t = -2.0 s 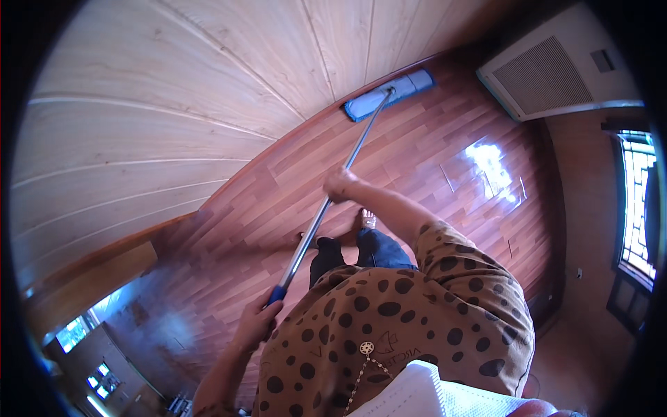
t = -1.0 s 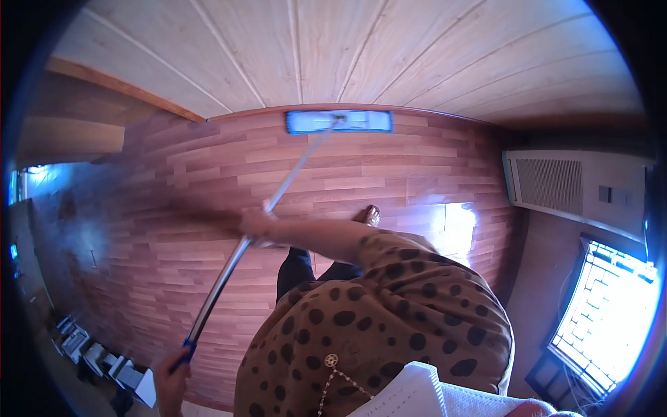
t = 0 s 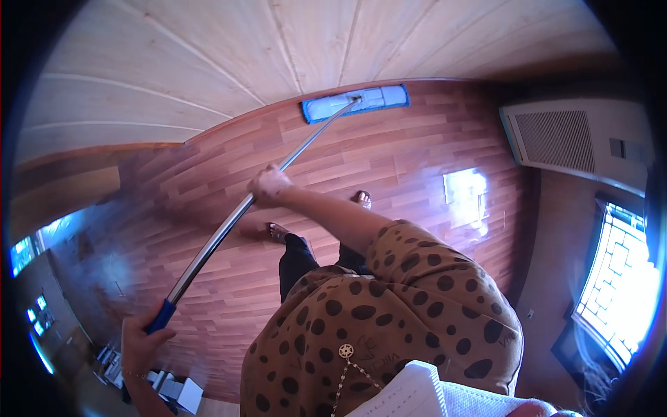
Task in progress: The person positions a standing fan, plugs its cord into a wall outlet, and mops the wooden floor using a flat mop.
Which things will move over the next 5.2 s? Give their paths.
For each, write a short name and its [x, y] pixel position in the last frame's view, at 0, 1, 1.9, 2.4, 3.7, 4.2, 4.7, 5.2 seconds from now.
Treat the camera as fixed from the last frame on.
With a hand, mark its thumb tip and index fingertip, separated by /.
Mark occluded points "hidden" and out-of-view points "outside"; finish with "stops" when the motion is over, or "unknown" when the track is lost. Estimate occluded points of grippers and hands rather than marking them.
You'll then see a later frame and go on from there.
blue flat mop with metal handle: [287, 164] [346, 180] [321, 199] [435, 181] [362, 269] [480, 233] [461, 242] [417, 299]
left hand: [173, 336]/[161, 304] [269, 294]/[265, 271] [190, 322]/[179, 300] [394, 229]/[383, 218] [221, 368]/[211, 350] [435, 258]/[445, 241] [405, 265]/[422, 250] outside/[340, 400]
right hand: [261, 197]/[260, 195] [330, 199]/[330, 196] [278, 220]/[278, 215] [425, 175]/[428, 167] [296, 282]/[296, 271] [441, 234]/[448, 224] [425, 239]/[427, 231] [356, 330]/[346, 321]

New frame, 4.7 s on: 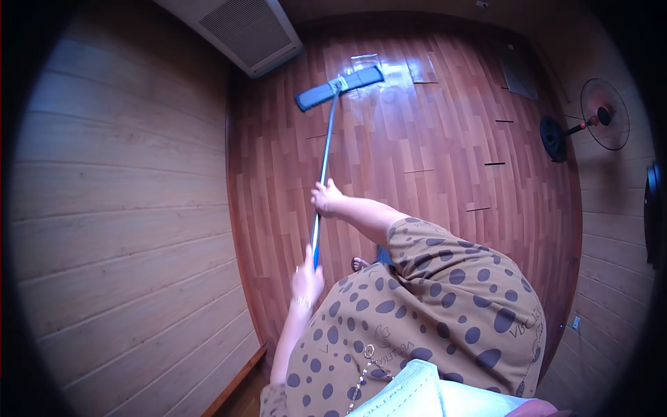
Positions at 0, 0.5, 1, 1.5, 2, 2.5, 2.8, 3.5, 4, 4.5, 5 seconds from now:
blue flat mop with metal handle: [325, 167] [343, 280] [344, 208] [389, 141] [398, 180] [411, 207] [429, 176] [487, 247] [519, 154] [524, 172] [533, 234]
left hand: [319, 270]/[306, 248] outside [322, 304]/[315, 287] [389, 190]/[390, 182] [396, 213]/[398, 208] [402, 266]/[405, 263] [423, 204]/[423, 203] [475, 286]/[472, 284] [497, 175]/[497, 175] [503, 198]/[502, 196] [510, 275]/[507, 274]
right hand: [322, 213]/[317, 207] [332, 366]/[326, 365] [336, 245]/[325, 235] [388, 176]/[386, 174] [404, 277]/[405, 264] [393, 340]/[406, 324] [427, 276]/[433, 263] [491, 358]/[485, 349] [536, 233]/[528, 225] [526, 260]/[525, 251] [526, 342]/[518, 338]

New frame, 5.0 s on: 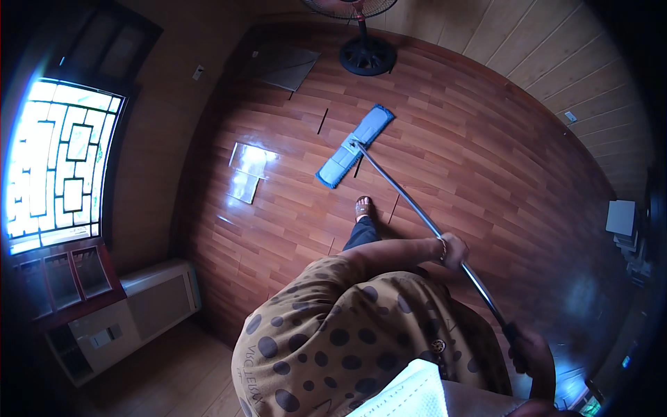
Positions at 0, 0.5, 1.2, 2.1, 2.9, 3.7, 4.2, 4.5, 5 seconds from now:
blue flat mop with metal handle: [422, 215] [345, 135] [447, 232] [377, 130] [462, 225] [343, 278] [373, 275] [421, 258] [369, 147]
left hand: [454, 265]/[454, 261] [369, 166]/[370, 164] [464, 279]/[464, 275] [409, 158]/[410, 159] [499, 252]/[498, 248] [382, 255]/[382, 252] [400, 260]/[398, 258] [412, 241]/[404, 244] [368, 151]/[361, 154]
right hand: [519, 334]/[511, 330] [421, 219]/[417, 199] [513, 367]/[514, 356] [500, 207]/[501, 200] [582, 308]/[581, 298] [477, 315]/[477, 298] [505, 297]/[501, 282] [524, 261]/[519, 246] [491, 33]/[479, 32]

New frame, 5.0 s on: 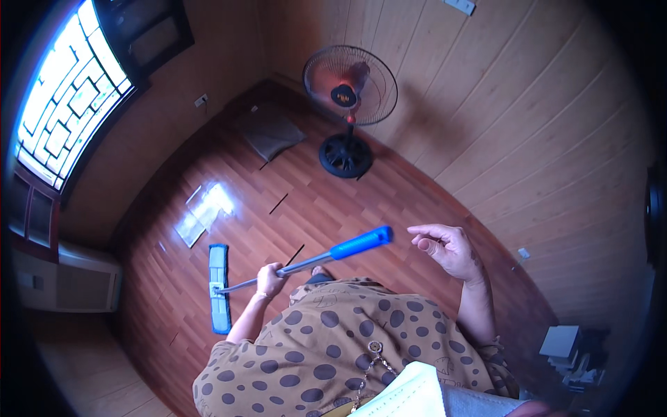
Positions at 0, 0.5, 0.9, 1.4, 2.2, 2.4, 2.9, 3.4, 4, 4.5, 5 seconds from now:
blue flat mop with metal handle: [292, 269] [244, 239] [237, 242] [265, 241] [291, 236] [292, 237] [303, 249] [358, 308] [380, 338] [287, 347] outside
black and red standing fan: [350, 113] [350, 113] [341, 103] [324, 102] [328, 130] [319, 135] [306, 134] [312, 130] stops
left hand: [289, 273]/[283, 272] [240, 229]/[236, 242] [240, 250]/[243, 251] [277, 233]/[283, 241] [300, 240]/[304, 246] [302, 240]/[306, 245] [317, 246]/[321, 251] [396, 293]/[397, 302] [505, 339]/[490, 346] [383, 368]/[368, 374] outside
right hand: [419, 244]/[414, 231] [399, 63]/[393, 66] [354, 53]/[353, 57] [326, 57]/[326, 61] [320, 78]/[325, 78] [310, 83]/[316, 84] [293, 75]/[297, 76] [364, 270]/[345, 276] [407, 329]/[405, 329] [313, 339]/[310, 338] [414, 414]/[403, 411]

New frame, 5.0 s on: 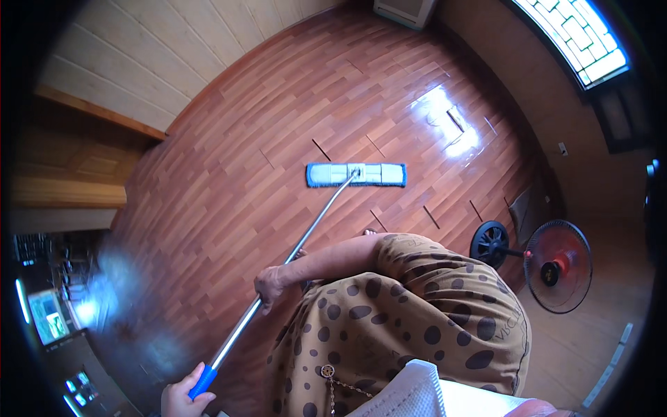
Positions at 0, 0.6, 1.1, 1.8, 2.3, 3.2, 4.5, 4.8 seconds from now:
blue flat mop with metal handle: [292, 256] [308, 162] [329, 107] [177, 214] [224, 146] [177, 220] [201, 104] [200, 130]
left hand: [212, 397]/[202, 368] [212, 259]/[215, 234] [261, 166]/[269, 145] [101, 288]/[104, 277] [150, 216]/[155, 198] [130, 304]/[132, 290] [209, 134]/[218, 116] [219, 171]/[225, 165]
right hand: [267, 314]/[270, 300] [289, 200]/[292, 192] [319, 134]/[320, 131] [155, 258]/[156, 253] [212, 172]/[212, 170] [158, 280]/[162, 273] [196, 151]/[205, 141] [184, 210]/[197, 194]

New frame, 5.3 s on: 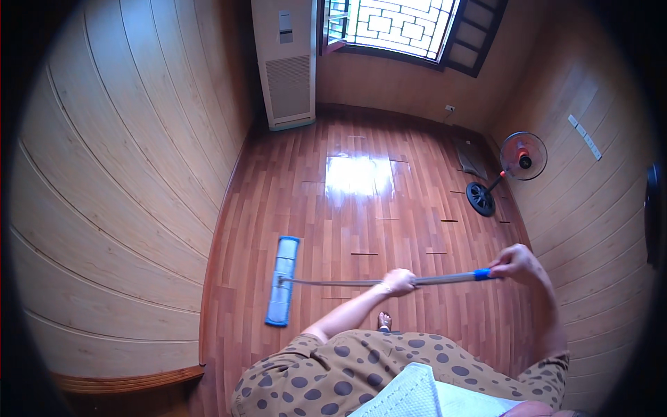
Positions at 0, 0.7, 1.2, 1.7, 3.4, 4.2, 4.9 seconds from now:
blue flat mop with metal handle: [370, 283] [301, 316] [460, 356] [371, 369] [315, 401] [369, 407] outside
left hand: [419, 287]/[413, 285] [322, 316]/[318, 315] [494, 352]/[480, 353] [409, 359]/[403, 358] [370, 378]/[356, 373] [428, 369]/[426, 368] [369, 394]/[369, 394]
right hand: [493, 273]/[495, 269] [385, 343]/[380, 335] [560, 341]/[555, 334] [488, 366]/[480, 357] [390, 361]/[382, 362] [501, 361]/[486, 354] [435, 397]/[418, 391]

